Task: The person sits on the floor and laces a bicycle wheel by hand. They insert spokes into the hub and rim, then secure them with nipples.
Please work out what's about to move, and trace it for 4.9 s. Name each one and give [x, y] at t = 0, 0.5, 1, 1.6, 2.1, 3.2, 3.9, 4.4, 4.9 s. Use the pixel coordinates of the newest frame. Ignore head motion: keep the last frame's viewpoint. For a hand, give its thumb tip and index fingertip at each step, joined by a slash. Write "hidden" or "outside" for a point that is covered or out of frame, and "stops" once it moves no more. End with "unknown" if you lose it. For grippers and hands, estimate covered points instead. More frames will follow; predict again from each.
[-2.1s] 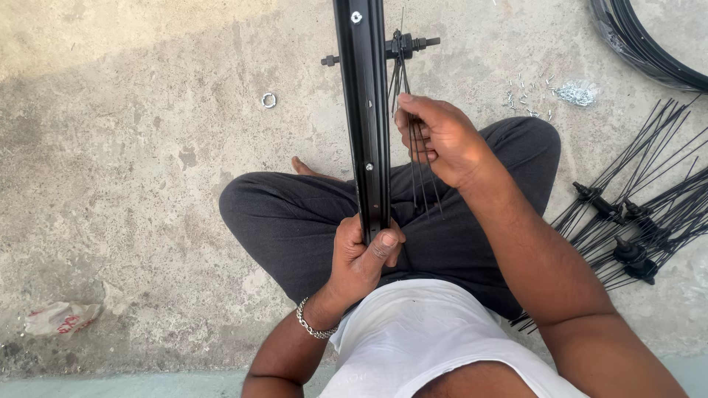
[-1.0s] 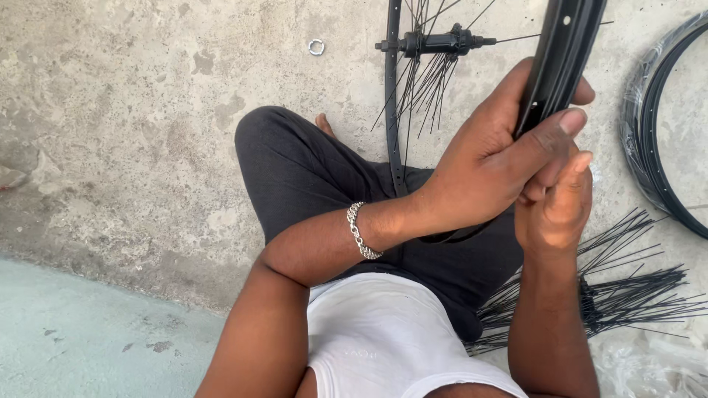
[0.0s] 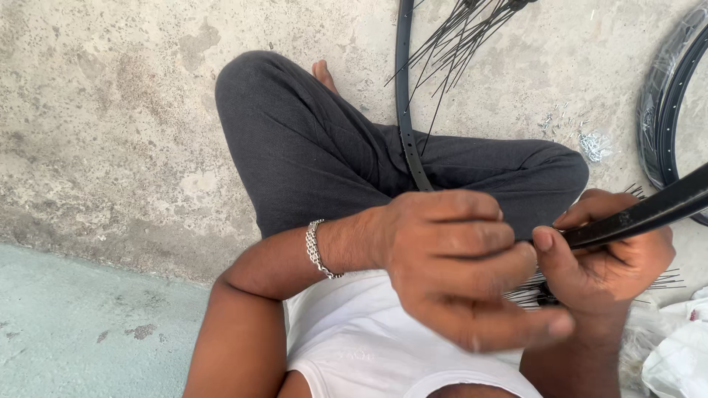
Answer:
black bicycle wheel rim: [631, 219] [652, 226] [669, 205] [669, 177] [697, 142] [686, 134] [696, 134] outside outside
black hub with spokes: [498, 2] outside outside outside outside outside outside outside outside
left hand: [492, 257]/[509, 244] [462, 71]/[437, 86] [440, 111]/[404, 115] [520, 171]/[528, 158] [445, 49]/[466, 18] [446, 13]/[445, 3] [449, 88]/[448, 71] [515, 85]/[497, 78] [530, 73]/[520, 53]
right hand: [536, 224]/[567, 223] [550, 235]/[574, 229] [546, 220]/[555, 213] [512, 217]/[516, 218] [517, 213]/[526, 227] [527, 202]/[530, 218] [533, 199]/[534, 220] [580, 187]/[573, 194] [612, 182]/[604, 184]

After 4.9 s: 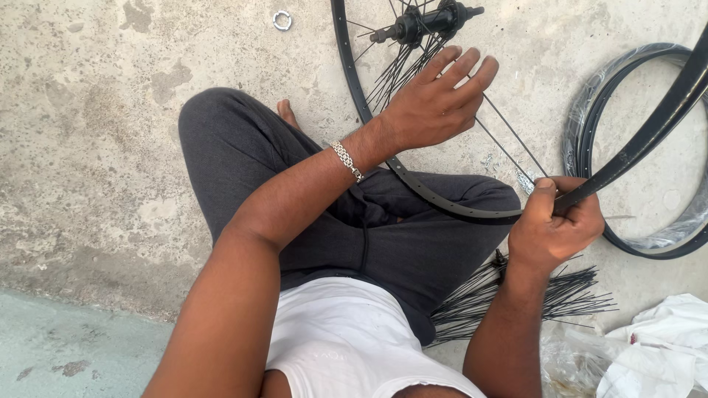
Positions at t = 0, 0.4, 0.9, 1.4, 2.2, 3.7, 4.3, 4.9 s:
black bicycle wheel rim: [642, 142] [670, 122] [622, 129] [581, 139] [616, 145] [627, 133] [563, 105] [537, 91]
black hub with spokes: [428, 23] [424, 28] [434, 30] [432, 29] [427, 30] [431, 27] [424, 26] [464, 17]
left hand: [475, 104]/[465, 89] [499, 76]/[473, 74] [547, 142]/[537, 134] [449, 135]/[448, 118] [468, 133]/[478, 136] [499, 157]/[512, 141] [538, 138]/[544, 146] [506, 136]/[523, 145]
right hand: [546, 187]/[541, 190] [557, 186]/[588, 161] [517, 203]/[514, 200] [511, 197]/[507, 200] [510, 194]/[506, 197] [483, 202]/[484, 216] [457, 204]/[459, 216] [439, 263]/[437, 250]

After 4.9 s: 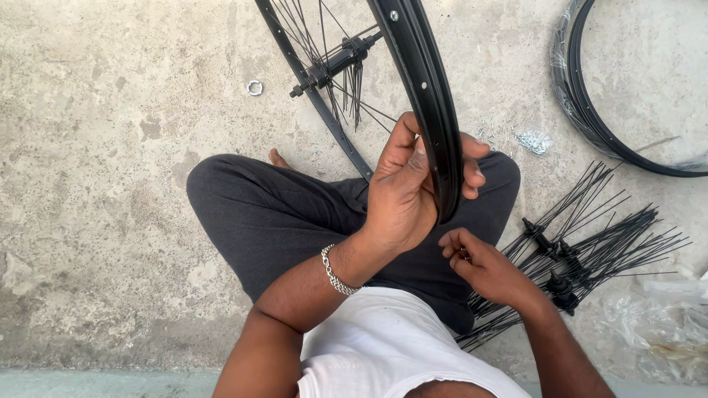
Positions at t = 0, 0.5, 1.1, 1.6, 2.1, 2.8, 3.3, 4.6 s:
black bicycle wheel rim: [427, 94] [416, 94] [416, 94] [418, 96] [418, 91] [429, 87] [438, 83] [421, 71]
black hub with spokes: [335, 64] [346, 68] [340, 69] [343, 69] [341, 75] [332, 79] [329, 77] [333, 89]
silver spoke nipple: hidden [427, 286] [436, 268] [505, 175] [443, 159] [447, 164] stops
left hand: [418, 140]/[438, 142] [412, 141]/[440, 143] [410, 132]/[435, 138] [413, 136]/[440, 144] [418, 146]/[439, 145] [425, 145]/[449, 149] [431, 148]/[455, 153] [438, 150]/[458, 154]
right hand: [448, 263]/[444, 250] [427, 286]/[415, 285] [439, 266]/[428, 266] [517, 182]/[505, 178] [447, 171]/[457, 152] [449, 170]/[464, 152] [458, 170]/[462, 152] [460, 184]/[469, 167]

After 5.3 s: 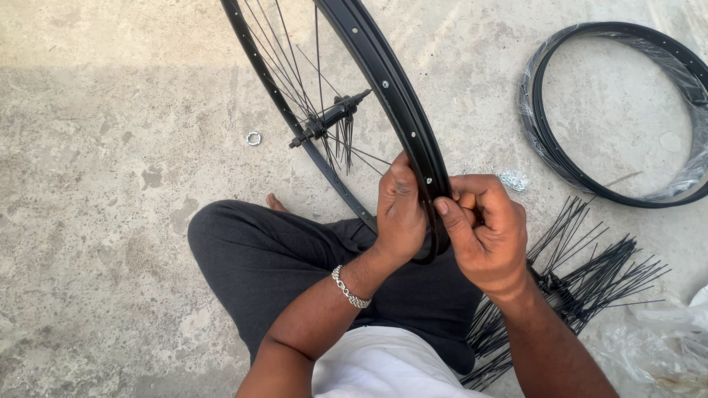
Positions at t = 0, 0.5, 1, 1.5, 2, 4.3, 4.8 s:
black bicycle wheel rim: [403, 113] [403, 109] [404, 111] [418, 110] [444, 111] [485, 278] [476, 273]
black hub with spokes: [330, 117] [334, 116] [339, 118] [339, 113] [336, 110] [407, 94] [404, 86]
silver spoke nipple: [429, 180] [431, 178] [432, 180] [440, 174] [456, 175] [665, 206] [646, 195]
left hand: [406, 172]/[435, 174] [408, 175]/[429, 177] [415, 176]/[435, 169] [433, 175]/[434, 164] [444, 176]/[448, 173] unknown
right hand: [440, 201]/[445, 188] [443, 199]/[448, 186] [445, 200]/[451, 187] [452, 195]/[451, 197] [458, 196]/[457, 211] [589, 240]/[585, 225] [582, 216]/[587, 223]

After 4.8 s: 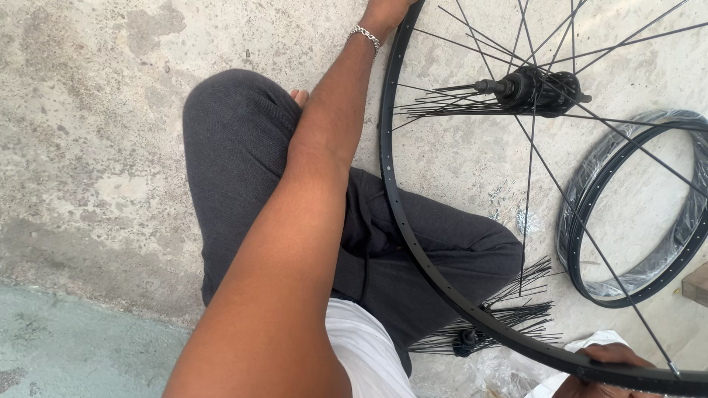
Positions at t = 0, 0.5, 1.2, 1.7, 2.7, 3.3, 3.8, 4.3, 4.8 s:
black bicycle wheel rim: [470, 312] outside outside outside [613, 229] [635, 218] [644, 207] [635, 204] [645, 202]
black hub with spokes: [533, 92] [543, 88] [544, 98] [557, 100] [616, 124] [656, 160] [657, 170] [641, 167] [652, 164]
silver spoke nipple: [673, 368] [631, 318] [631, 307] [631, 300] [580, 256] [663, 188] [675, 176] [667, 174] [679, 171]
right hand: [608, 344]/[598, 342] [606, 336]/[578, 325] [595, 317]/[568, 300] [608, 318]/[585, 300] [590, 300]/[562, 292] [383, 314]/[376, 299] [394, 302]/[385, 298] [391, 322]/[378, 316] [435, 289]/[426, 286]

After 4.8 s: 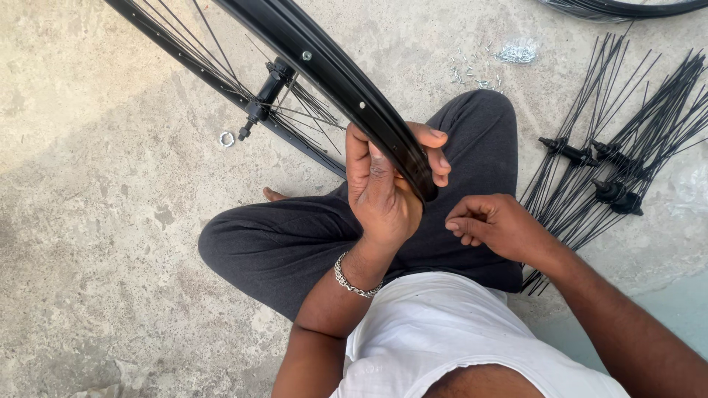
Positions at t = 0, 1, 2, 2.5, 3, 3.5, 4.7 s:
black bicycle wheel rim: [335, 82] [321, 93] [332, 88] [333, 89] [343, 87] [360, 80] [402, 47]
black hub with spokes: [269, 93] [262, 102] [278, 98] [290, 84] [294, 85] [289, 80] [255, 89]
silver spoke nipple: [306, 55] [290, 69] [303, 66] [302, 66] [316, 64] [335, 52] [378, 6]
silver spoke nipple: hidden [426, 155] [409, 157] [408, 159] [407, 163] [405, 157] [416, 129]
left hand: [373, 145]/[395, 144] [379, 142]/[386, 143] [382, 151]/[390, 145] [380, 156]/[388, 139] [383, 158]/[392, 147] [390, 152]/[399, 147] [413, 131]/[416, 124]
right hand: [449, 224]/[448, 226] [429, 159]/[424, 147] [408, 165]/[421, 151] [408, 169]/[421, 150] [408, 170]/[421, 151] [415, 159]/[422, 148] [423, 140]/[428, 123]

